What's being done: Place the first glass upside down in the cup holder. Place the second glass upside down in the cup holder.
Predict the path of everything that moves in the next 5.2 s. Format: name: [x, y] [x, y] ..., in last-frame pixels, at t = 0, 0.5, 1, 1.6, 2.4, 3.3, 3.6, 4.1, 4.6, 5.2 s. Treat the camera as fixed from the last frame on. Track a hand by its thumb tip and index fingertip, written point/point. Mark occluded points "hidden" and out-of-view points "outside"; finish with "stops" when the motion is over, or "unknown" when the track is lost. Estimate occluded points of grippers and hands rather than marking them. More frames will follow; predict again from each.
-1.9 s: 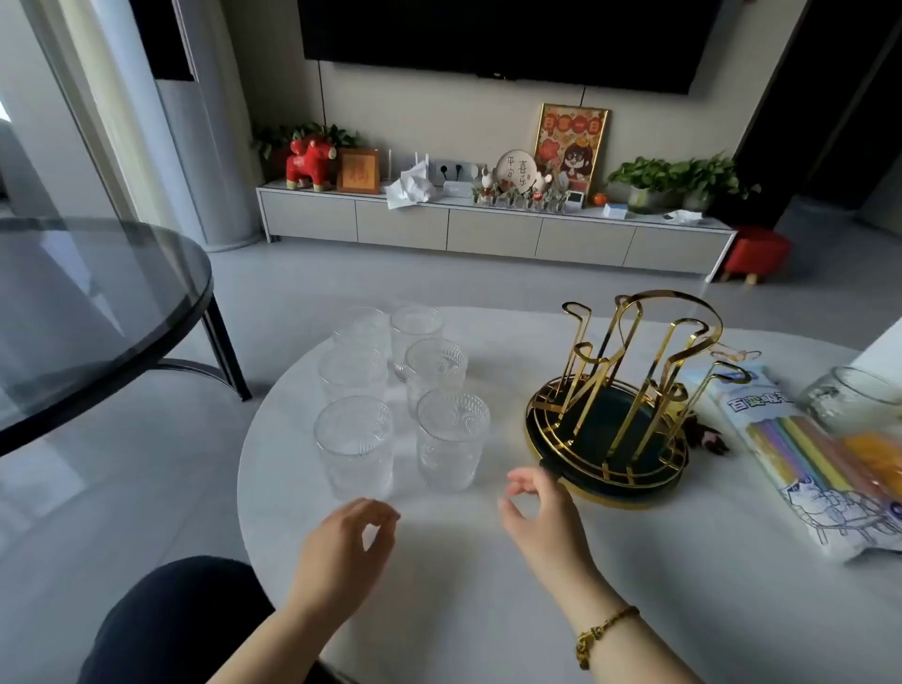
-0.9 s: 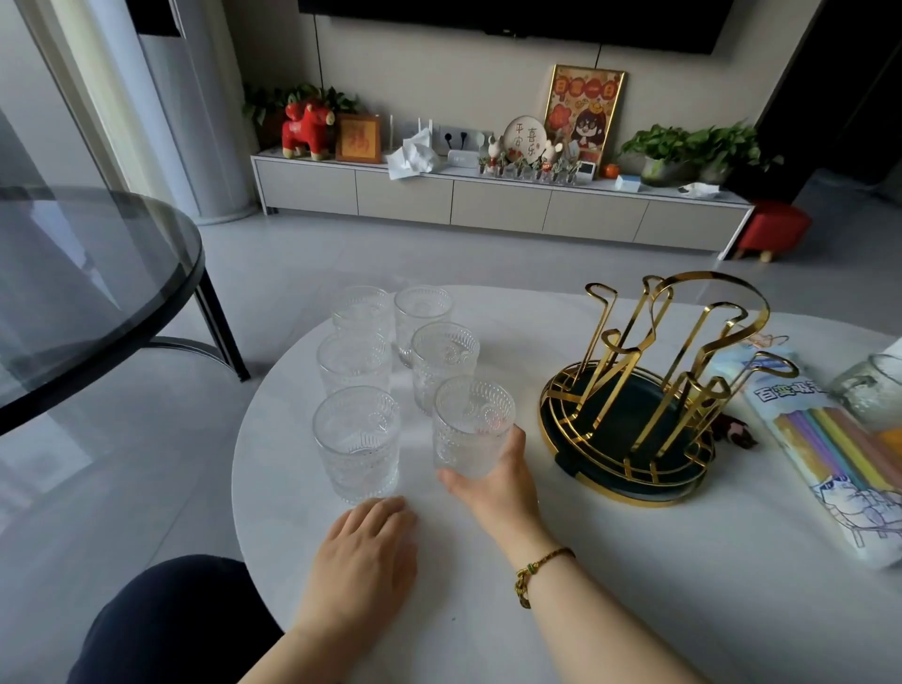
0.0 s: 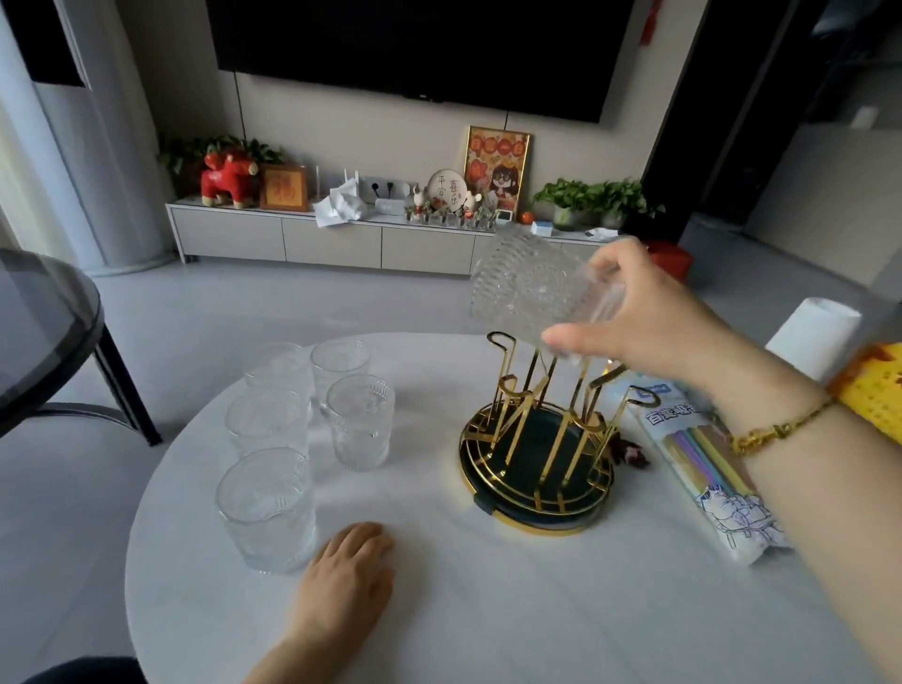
clear patterned glass: [543, 293] [510, 295] [488, 359] [488, 371] [492, 363] stops
clear patterned glass: [269, 508] [269, 508] [269, 508] [269, 508] [269, 508] [311, 495] [406, 461] [608, 240] [577, 291] [552, 338]
left hand: [392, 578]/[394, 575] [386, 573]/[391, 567] [387, 563]/[393, 552] [388, 562]/[396, 533] [265, 653]/[246, 625] [259, 648]/[240, 626] [349, 584]/[331, 535] [483, 434]/[490, 400] [522, 411]/[529, 386] [526, 457]/[531, 399]
right hand: [536, 337]/[572, 266] [500, 303]/[496, 227] [479, 370]/[487, 310] [483, 378]/[481, 320] [333, 528]/[355, 469] [292, 561]/[331, 468] [425, 506]/[448, 412] [604, 248]/[637, 173] [563, 293]/[578, 236] [545, 348]/[530, 297]

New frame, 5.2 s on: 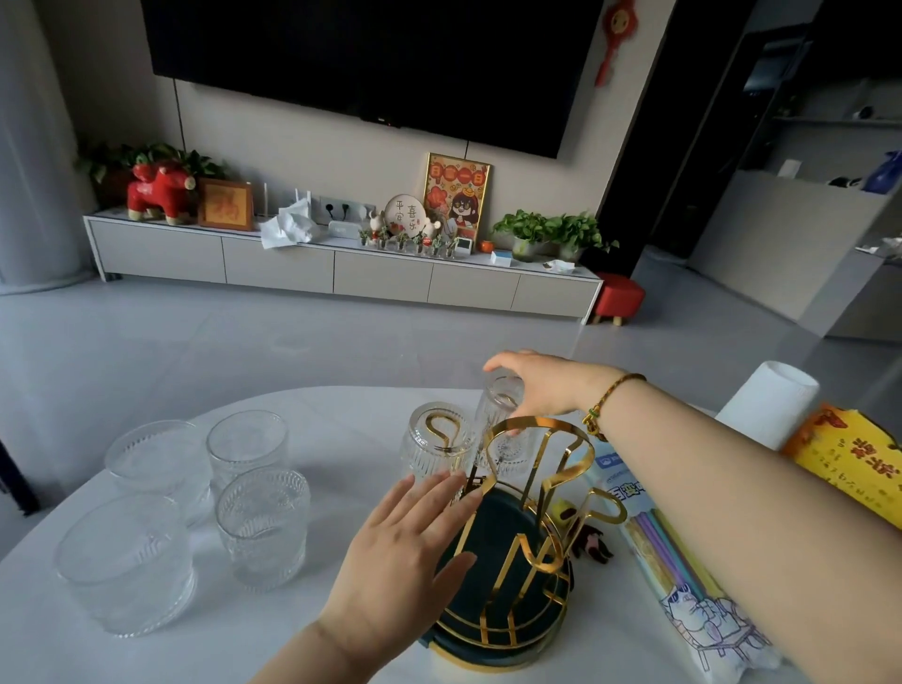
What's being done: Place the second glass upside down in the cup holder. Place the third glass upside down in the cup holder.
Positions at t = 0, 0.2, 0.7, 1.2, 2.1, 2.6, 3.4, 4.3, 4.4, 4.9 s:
clear patterned glass: [264, 526] [264, 526] [264, 526] [264, 526] [266, 522] [298, 575] [754, 496] [599, 417] [578, 421] [558, 455]
left hand: [469, 589]/[476, 510] [465, 587]/[477, 509] [470, 594]/[479, 517] [370, 642]/[357, 645] outside outside [538, 465]/[538, 380] [518, 471]/[542, 395] [512, 471]/[541, 394] [498, 469]/[537, 396]
right hand: [497, 433]/[480, 365] [495, 447]/[474, 384] [494, 436]/[482, 358] [495, 428]/[482, 417] [226, 580]/[308, 497] [262, 647]/[328, 548] [709, 553]/[742, 469] [588, 415]/[616, 353] [571, 421]/[597, 357] [543, 456]/[559, 386]

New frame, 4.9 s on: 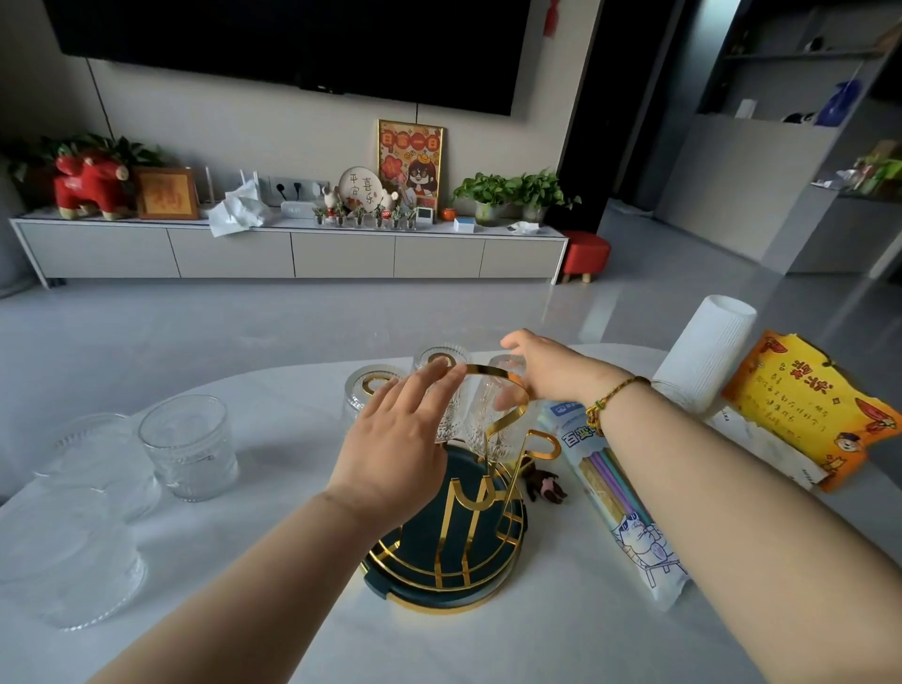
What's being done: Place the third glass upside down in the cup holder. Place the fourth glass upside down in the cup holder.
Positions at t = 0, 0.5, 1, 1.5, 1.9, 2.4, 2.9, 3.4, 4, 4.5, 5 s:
clear patterned glass: [68, 556] [68, 556] [68, 556] [68, 556] [72, 556] [69, 550] [407, 542] [654, 420] [547, 456] [533, 474] [534, 476]
left hand: [429, 422]/[461, 346] [425, 426]/[460, 346] [418, 433]/[445, 350] outside outside outside [131, 639]/[172, 582] [461, 390]/[476, 313] [442, 423]/[484, 342] stops
right hand: [483, 407]/[499, 338] [476, 409]/[489, 343] [522, 345]/[513, 324] [242, 496]/[234, 481] [63, 630]/[145, 519] [30, 623]/[116, 516] [368, 653]/[417, 485] [644, 469]/[669, 336] [528, 471]/[550, 376] [503, 484]/[526, 399] [503, 476]/[523, 392]

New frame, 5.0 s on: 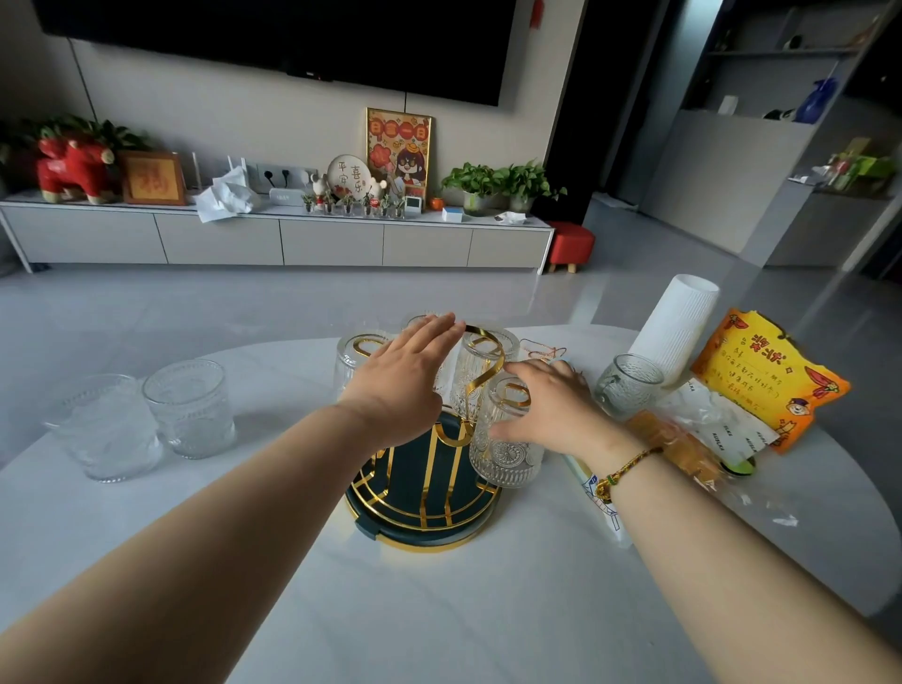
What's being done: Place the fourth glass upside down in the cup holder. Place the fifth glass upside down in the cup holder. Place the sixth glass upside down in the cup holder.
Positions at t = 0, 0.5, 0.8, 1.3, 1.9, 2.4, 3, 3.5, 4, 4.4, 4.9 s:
clear patterned glass: [190, 406] [190, 406] [190, 406] [190, 406] [199, 400] [247, 445] [385, 380] [369, 431] [365, 441] stops
left hand: [429, 381]/[461, 303] [431, 378]/[446, 310] [236, 503]/[256, 474] [84, 611]/[90, 597] [84, 612]/[83, 614] [98, 593]/[88, 560] [151, 603]/[145, 556] [152, 607]/[147, 562] [155, 602]/[146, 559] [141, 605]/[117, 551] [82, 610]/[69, 580]
right hand: [480, 425]/[500, 353] [511, 386]/[530, 327] [404, 400]/[390, 379] [182, 482]/[248, 420] [168, 445]/[225, 404] [246, 512]/[279, 406] [365, 402]/[390, 294] [346, 443]/[347, 358] [342, 444]/[340, 367] [279, 409]/[281, 348] [110, 516]/[183, 434]

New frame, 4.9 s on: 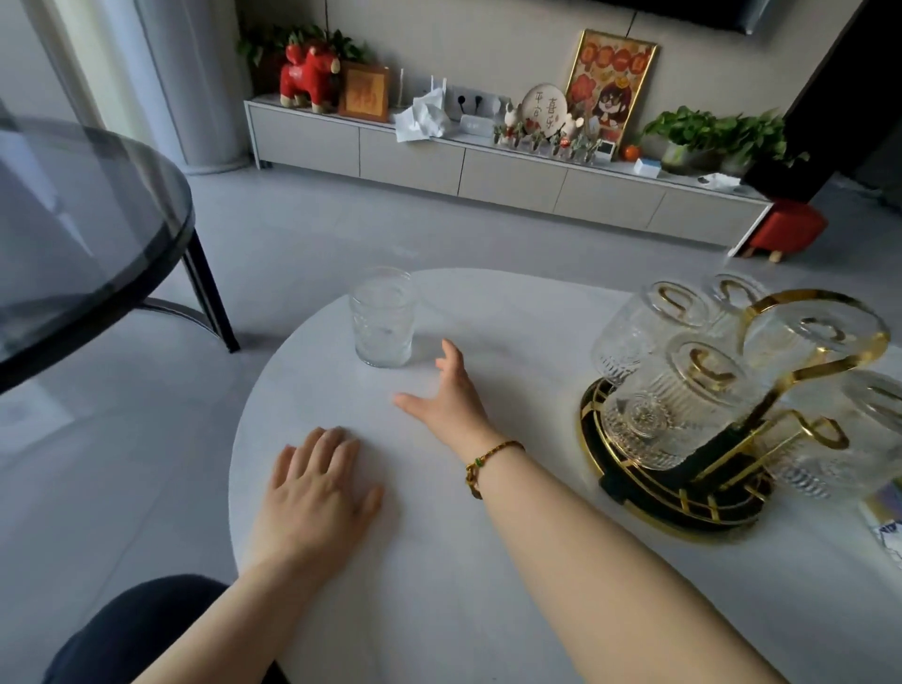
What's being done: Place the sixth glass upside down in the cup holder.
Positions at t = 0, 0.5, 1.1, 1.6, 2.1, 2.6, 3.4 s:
clear patterned glass: [383, 317] [384, 313] [485, 349] outside outside outside [797, 464]
left hand: [383, 475]/[357, 442] [373, 489]/[343, 483] [377, 469]/[355, 427] [675, 292]/[729, 255] [814, 286]/[821, 283] [744, 268]/[808, 281] [738, 282]/[804, 281]
right hand: [390, 398]/[442, 342] [357, 352]/[405, 313] [433, 399]/[486, 344] outside outside outside [773, 463]/[760, 351]

